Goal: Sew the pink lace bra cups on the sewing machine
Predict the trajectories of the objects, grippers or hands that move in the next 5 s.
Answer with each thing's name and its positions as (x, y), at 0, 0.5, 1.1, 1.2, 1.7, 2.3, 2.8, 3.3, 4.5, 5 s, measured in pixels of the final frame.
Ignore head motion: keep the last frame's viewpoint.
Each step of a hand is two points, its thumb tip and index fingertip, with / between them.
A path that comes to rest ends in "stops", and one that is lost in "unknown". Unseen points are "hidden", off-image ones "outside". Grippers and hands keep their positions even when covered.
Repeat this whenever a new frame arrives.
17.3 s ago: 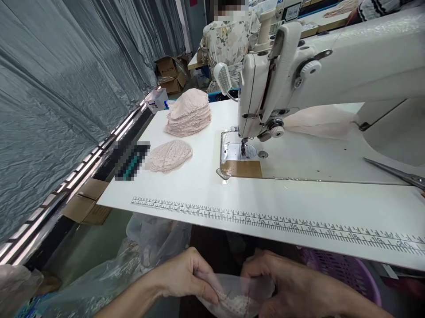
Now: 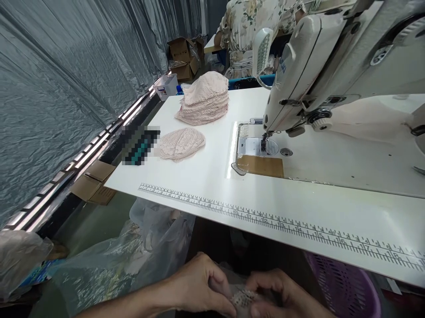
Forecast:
pink lace bra cup: (240, 297) (242, 302) (241, 307) (241, 307) (239, 305) (238, 306) (238, 304) (240, 302) (238, 305) (293, 236)
left hand: outside/(231, 308) outside/(234, 313) outside/(236, 315) outside/(234, 315) outside/(235, 313) (232, 317)/(235, 308) outside/(237, 308) (238, 317)/(235, 302) (239, 316)/(238, 307) (290, 213)/(253, 220)
right hand: (250, 308)/(247, 298) (247, 305)/(251, 313) (246, 308)/(251, 316) (248, 308)/(254, 317) (243, 312)/outside (245, 315)/outside (244, 317)/(250, 317) (245, 304)/(252, 313) unknown

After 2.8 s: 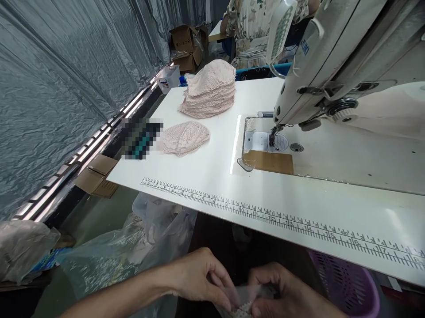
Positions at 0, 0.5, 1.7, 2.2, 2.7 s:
pink lace bra cup: (243, 301) (245, 299) (243, 302) (309, 238) (288, 195)
left hand: outside/(242, 304) (244, 315)/(239, 298) (244, 314)/(242, 304) (311, 215)/(264, 219) (362, 197)/(298, 187)
right hand: (248, 314)/(255, 314) (250, 302)/(257, 310) unknown

